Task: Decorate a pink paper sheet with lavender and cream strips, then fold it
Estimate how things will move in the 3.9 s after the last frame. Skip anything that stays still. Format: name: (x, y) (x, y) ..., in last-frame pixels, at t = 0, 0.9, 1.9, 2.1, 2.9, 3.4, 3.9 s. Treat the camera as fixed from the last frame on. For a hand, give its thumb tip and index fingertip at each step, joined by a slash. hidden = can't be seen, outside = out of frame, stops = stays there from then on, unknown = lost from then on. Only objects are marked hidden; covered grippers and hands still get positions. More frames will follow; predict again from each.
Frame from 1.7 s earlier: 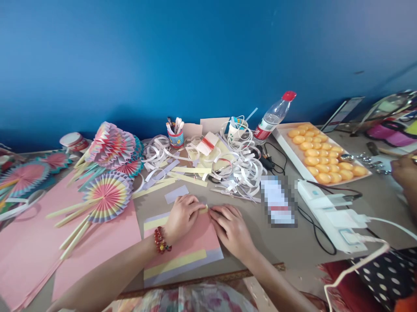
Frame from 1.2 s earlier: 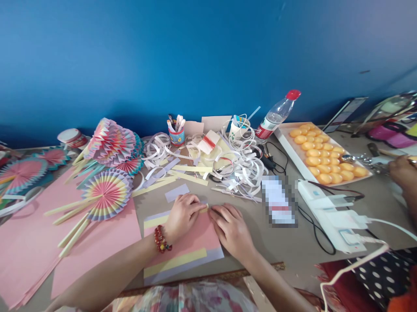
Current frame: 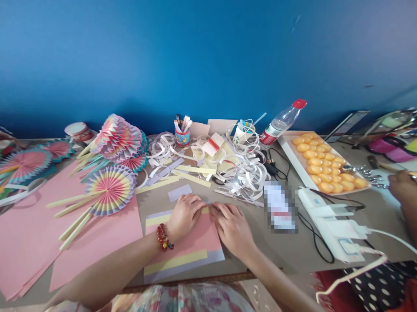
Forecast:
black-handled scissors: (235, 194) (235, 194) (235, 194) (235, 194) (235, 194) (235, 194) (221, 176)
small cream paper scrap: (207, 209) (215, 209) (226, 213) (227, 211) (228, 205) stops
left hand: (202, 205)/(208, 207) (203, 211)/(210, 209) (203, 214)/(210, 210) (203, 213)/(209, 211) (205, 214)/(212, 204) (203, 215)/(214, 207) (199, 209)/(209, 202)
right hand: (216, 217)/(209, 208) (219, 204)/(220, 210) (231, 209)/(233, 217) (233, 208)/(233, 214) (243, 201)/(239, 196) (243, 187)/(239, 186) (223, 177)/(222, 178)

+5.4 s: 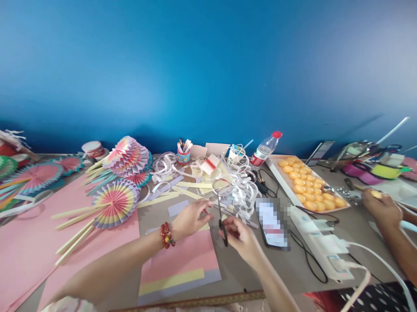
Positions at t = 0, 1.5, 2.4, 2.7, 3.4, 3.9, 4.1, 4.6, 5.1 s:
pink sheet with lavender and cream borders: (180, 258) (185, 247) (193, 244) (193, 245) (194, 245) (194, 244) (192, 243) (179, 241) (179, 245)
black-handled scissors: (222, 224) (230, 233) (229, 225) (229, 226) (229, 226) (234, 221) (234, 221) (233, 234) (228, 234)
left hand: (212, 216)/(215, 208) (202, 206)/(201, 208) (199, 208)/(201, 201) (199, 208)/(201, 202) (199, 207)/(201, 201) (198, 207)/(199, 200) (197, 203)/(199, 198) (202, 213)/(209, 207) (200, 264)/(203, 247)
right hand: (221, 231)/(224, 228) (234, 242)/(233, 235) (238, 234)/(235, 228) (238, 236)/(236, 230) (236, 236)/(235, 231) (239, 230)/(238, 229) (240, 231)/(239, 228) (237, 241)/(239, 240) (233, 238)/(236, 236)

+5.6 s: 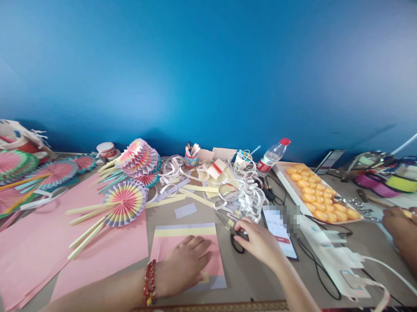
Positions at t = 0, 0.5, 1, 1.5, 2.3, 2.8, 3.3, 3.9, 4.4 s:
long cream paper strip: (201, 189) (201, 189) (202, 191) (203, 195) (207, 204) (211, 242) (219, 280) (216, 275) (218, 276)
left hand: (207, 280)/(213, 254) (201, 281)/(206, 256) (191, 252)/(197, 244) (207, 201)/(208, 204) (205, 208)/(205, 211) (200, 239)/(204, 234) (200, 293)/(208, 287) (198, 292)/(207, 286) (198, 288)/(208, 281)
right hand: (239, 235)/(239, 232) (213, 205)/(210, 203) (211, 197)/(212, 195) (209, 202)/(208, 196) (213, 206)/(212, 204) (219, 241)/(223, 250) (224, 275)/(233, 285) (224, 272)/(231, 283) (223, 271)/(232, 284)

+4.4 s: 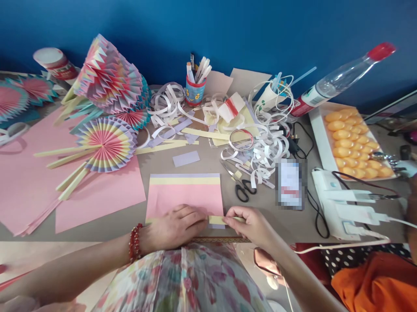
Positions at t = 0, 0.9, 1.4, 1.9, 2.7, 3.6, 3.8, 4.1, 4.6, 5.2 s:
long cream paper strip: (218, 220) (217, 220) (217, 219) (217, 219) (217, 219) (229, 223) (224, 225) (220, 232) (218, 228) (216, 226)
left hand: (197, 227)/(207, 222) (197, 228)/(209, 222) (196, 229)/(208, 222) (197, 229)/(208, 222) (198, 229)/(210, 223) (206, 234)/(217, 223) (213, 230)/(216, 217) (212, 225)/(219, 213) (204, 225)/(218, 224) (202, 225)/(213, 224)
right hand: (224, 217)/(230, 227) (223, 217)/(229, 226) (224, 217)/(228, 224) (224, 216)/(229, 224) (224, 215)/(231, 221) (234, 226)/(229, 223) (222, 229)/(218, 221) (215, 251)/(215, 225) (236, 227)/(223, 220) (230, 233)/(220, 223)

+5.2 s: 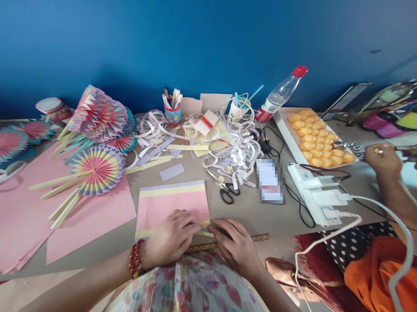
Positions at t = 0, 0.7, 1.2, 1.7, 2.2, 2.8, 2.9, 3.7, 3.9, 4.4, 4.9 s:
pink sheet with lavender and cream borders: (173, 211) (173, 211) (173, 211) (173, 211) (173, 211) (173, 211) (173, 211) (162, 185) stops
long cream paper strip: (206, 232) (206, 235) (206, 235) (206, 234) (206, 233) (206, 233) (206, 234) (188, 198) (192, 210) (208, 186) (207, 185)
left hand: (191, 232)/(202, 230) (193, 231)/(203, 229) (193, 231)/(203, 228) (192, 230)/(203, 228) (194, 230)/(203, 228) (194, 230)/(203, 229) (194, 230)/(203, 229) (184, 193)/(190, 187) (186, 196)/(195, 183) (187, 196)/(195, 189) (188, 198)/(198, 194)
right hand: (219, 236)/(208, 228) (219, 235)/(208, 226) (219, 234)/(208, 225) (217, 233)/(209, 223) (220, 232)/(208, 221) (222, 233)/(208, 220) (220, 236)/(208, 223) (184, 205)/(184, 182) (188, 200)/(189, 182) (202, 191)/(198, 180) (214, 181)/(214, 181)

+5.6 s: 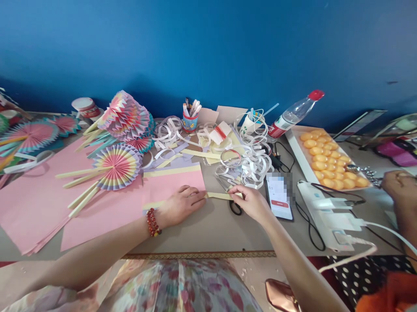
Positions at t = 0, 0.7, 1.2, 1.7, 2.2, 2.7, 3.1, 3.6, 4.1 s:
pink sheet with lavender and cream borders: (174, 187) (174, 187) (174, 187) (174, 187) (175, 191) (180, 195) (181, 196) (181, 196) (182, 200)
long cream paper strip: (220, 196) (220, 198) (230, 192) (211, 149) (199, 153) stops
left hand: (198, 206)/(206, 201) (198, 205)/(206, 201) (200, 206)/(208, 200) (198, 221)/(205, 204) (184, 224)/(187, 199) (165, 208)/(169, 185) (165, 199)/(170, 181) (168, 190)/(168, 174) (159, 181)/(166, 177)
right hand: (233, 195)/(231, 195) (234, 198)/(232, 199) (246, 196)/(240, 192) (223, 150)/(218, 146) (187, 186)/(182, 170) (195, 193)/(188, 176) (193, 196)/(190, 177) (194, 197)/(194, 173) (195, 197)/(196, 171)

